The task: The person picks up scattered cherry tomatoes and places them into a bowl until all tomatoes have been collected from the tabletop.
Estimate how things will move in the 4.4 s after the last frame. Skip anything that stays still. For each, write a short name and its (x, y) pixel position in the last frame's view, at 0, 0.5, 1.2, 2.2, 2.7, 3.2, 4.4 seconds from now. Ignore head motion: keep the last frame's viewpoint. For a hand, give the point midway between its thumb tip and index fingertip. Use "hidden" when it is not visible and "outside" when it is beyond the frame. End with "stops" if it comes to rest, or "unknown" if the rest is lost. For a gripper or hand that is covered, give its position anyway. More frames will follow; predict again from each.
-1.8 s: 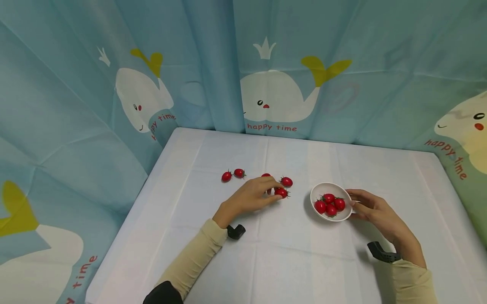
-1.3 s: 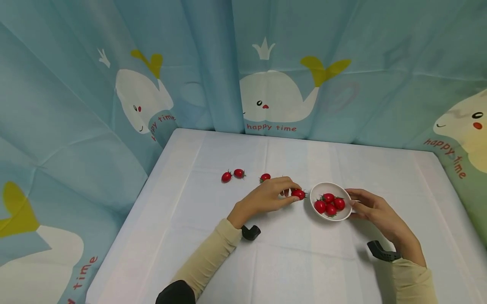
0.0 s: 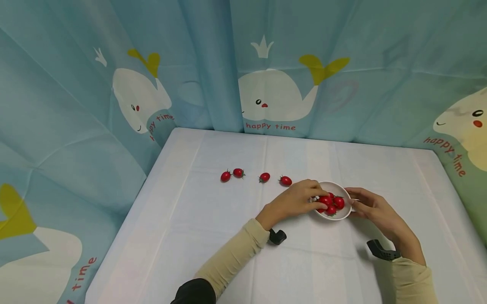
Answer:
red cherry tomato: (265, 177) (265, 177) (265, 177) hidden hidden (267, 179) (278, 176)
left hand: (328, 204) (329, 207) (328, 204) (297, 187) (273, 178) (268, 181) (282, 178)

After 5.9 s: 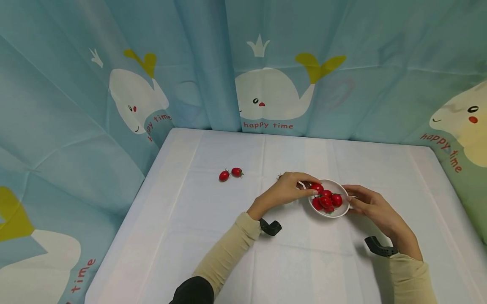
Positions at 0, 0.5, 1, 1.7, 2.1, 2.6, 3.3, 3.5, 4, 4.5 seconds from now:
red cherry tomato: (317, 188) (323, 192) (325, 194) (325, 197) stops
left hand: (320, 190) (325, 193) (326, 196) (325, 197) (318, 192) (304, 185) (292, 179) (289, 179) (285, 181) (285, 182)

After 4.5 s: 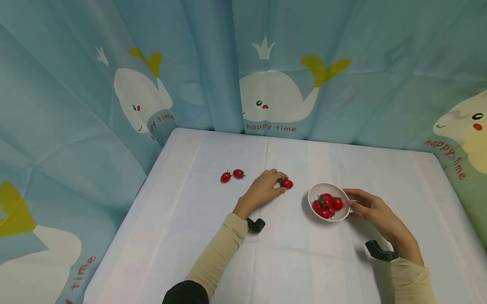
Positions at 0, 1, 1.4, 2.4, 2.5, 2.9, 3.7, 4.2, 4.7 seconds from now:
red cherry tomato: (287, 183) (291, 181) (300, 181) (324, 192) (324, 193) (327, 194) (329, 192) stops
left hand: (287, 185) (292, 182) (300, 182) (323, 194) (325, 195) (326, 196) (325, 193) (324, 195) (315, 192)

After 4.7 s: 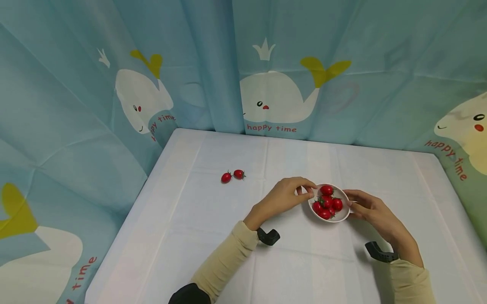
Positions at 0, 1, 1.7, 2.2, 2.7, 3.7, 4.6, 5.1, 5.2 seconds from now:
red cherry tomato: (226, 177) (226, 177) (226, 177) (226, 177) (226, 178) (251, 175) (288, 185) (306, 190) (309, 191)
left hand: (316, 193) (275, 183) (238, 172) (231, 176) (230, 177) (256, 176) (293, 185) (311, 189) (313, 190)

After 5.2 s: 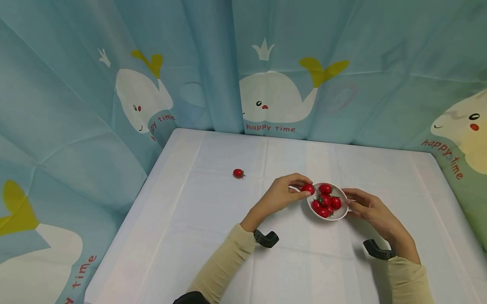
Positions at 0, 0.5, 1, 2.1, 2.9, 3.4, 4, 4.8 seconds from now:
red cherry tomato: (308, 189) (318, 192) (318, 192) (315, 193) stops
left hand: (312, 189) (321, 191) (322, 191) (321, 192) (306, 186) (291, 182) (268, 174) (240, 170)

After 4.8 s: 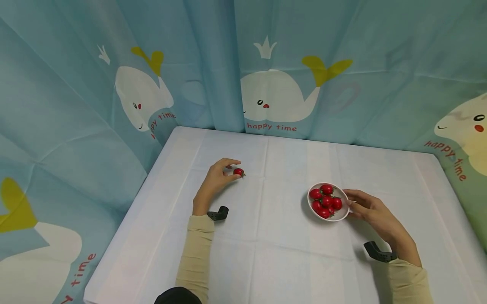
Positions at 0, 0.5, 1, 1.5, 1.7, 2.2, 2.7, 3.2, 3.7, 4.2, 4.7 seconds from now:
red cherry tomato: (239, 172) (238, 172) (240, 172) (249, 170) (254, 170) (265, 171) (272, 173) (279, 177) (297, 185) (312, 193) (318, 202)
left hand: (240, 170) (239, 172) (240, 173) (250, 171) (254, 171) (265, 172) (273, 174) (280, 178) (298, 186) (313, 195) (321, 204)

